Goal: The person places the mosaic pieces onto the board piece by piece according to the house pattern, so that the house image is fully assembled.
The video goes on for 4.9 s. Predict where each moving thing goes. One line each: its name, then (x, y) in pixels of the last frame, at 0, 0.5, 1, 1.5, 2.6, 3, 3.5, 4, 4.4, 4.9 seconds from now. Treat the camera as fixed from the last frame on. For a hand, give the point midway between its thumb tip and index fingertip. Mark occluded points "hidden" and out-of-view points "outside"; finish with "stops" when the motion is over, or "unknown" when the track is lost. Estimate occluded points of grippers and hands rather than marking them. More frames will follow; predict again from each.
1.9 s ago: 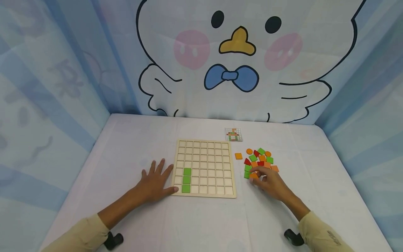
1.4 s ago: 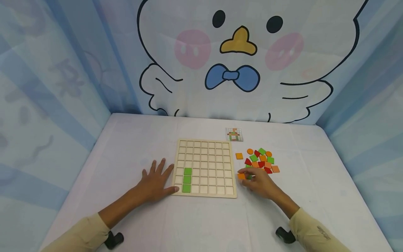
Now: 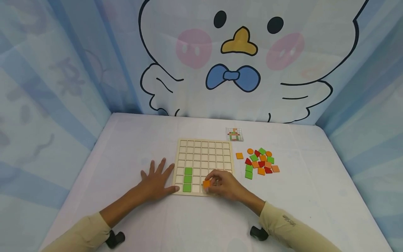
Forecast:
orange square tile: (207, 184) (199, 187) (196, 188) stops
right hand: (206, 185) (200, 188) (198, 189) (198, 189) (222, 181) (235, 181) (249, 178) (262, 171) stops

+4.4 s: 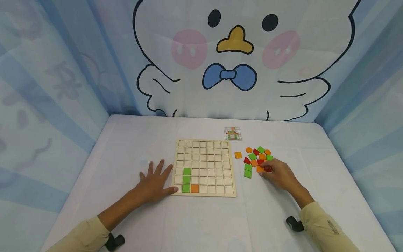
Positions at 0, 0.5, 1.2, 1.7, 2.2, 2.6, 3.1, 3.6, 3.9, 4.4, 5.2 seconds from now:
orange square tile: (260, 169) (259, 170) (257, 173) (255, 175) (244, 176) (235, 175) (224, 180) (212, 184) (206, 186) (203, 188) (203, 189)
right hand: (261, 170) (259, 170) (258, 172) (254, 175) (246, 176) (237, 176) (226, 180) (214, 184) (208, 186) (205, 189) (205, 189)

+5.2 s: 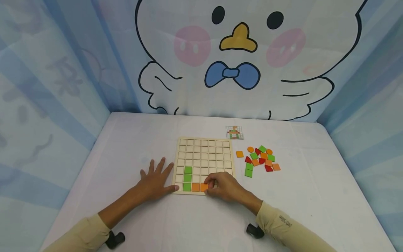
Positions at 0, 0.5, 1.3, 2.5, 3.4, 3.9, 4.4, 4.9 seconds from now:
green square tile: (248, 173) (248, 173) (249, 173) (248, 174) (246, 175) (242, 175) (234, 177) (226, 179)
right hand: (207, 188) (212, 188) (245, 175) (248, 174) (245, 175) (243, 176) (235, 177) (227, 179)

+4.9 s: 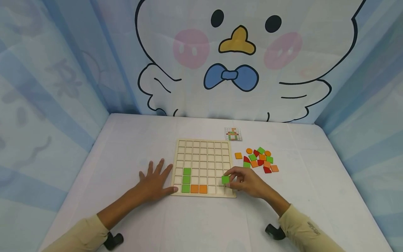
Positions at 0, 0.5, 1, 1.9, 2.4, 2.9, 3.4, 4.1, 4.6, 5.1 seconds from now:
green square tile: (225, 180) (218, 186) (213, 188) stops
right hand: (226, 181) (219, 186) (214, 189) (213, 190) (214, 190) (215, 188) (239, 169) (247, 166) (245, 168) (244, 168)

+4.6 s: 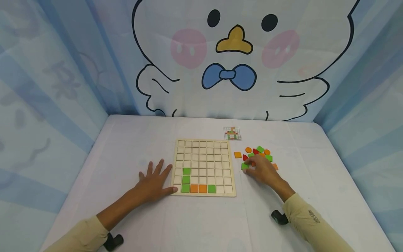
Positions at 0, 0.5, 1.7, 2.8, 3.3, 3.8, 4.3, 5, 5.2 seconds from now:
green square tile: (244, 167) (245, 168) (239, 170) (228, 172) (220, 177) (213, 179) stops
right hand: (245, 167) (244, 168) (238, 171) (229, 174) (221, 177) (215, 180) stops

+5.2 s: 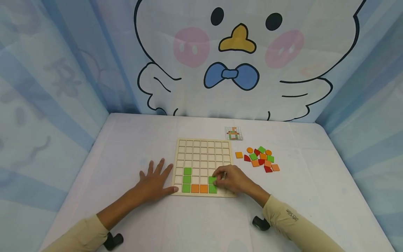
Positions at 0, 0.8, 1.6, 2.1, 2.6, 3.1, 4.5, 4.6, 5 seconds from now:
green square tile: (271, 159) (271, 159) (270, 158) (270, 158) (269, 158) (269, 158) (233, 166) (231, 166) (224, 167)
right hand: (215, 180) (258, 158) (272, 158) (271, 158) (271, 158) (268, 156) (234, 166) (232, 166) (225, 168)

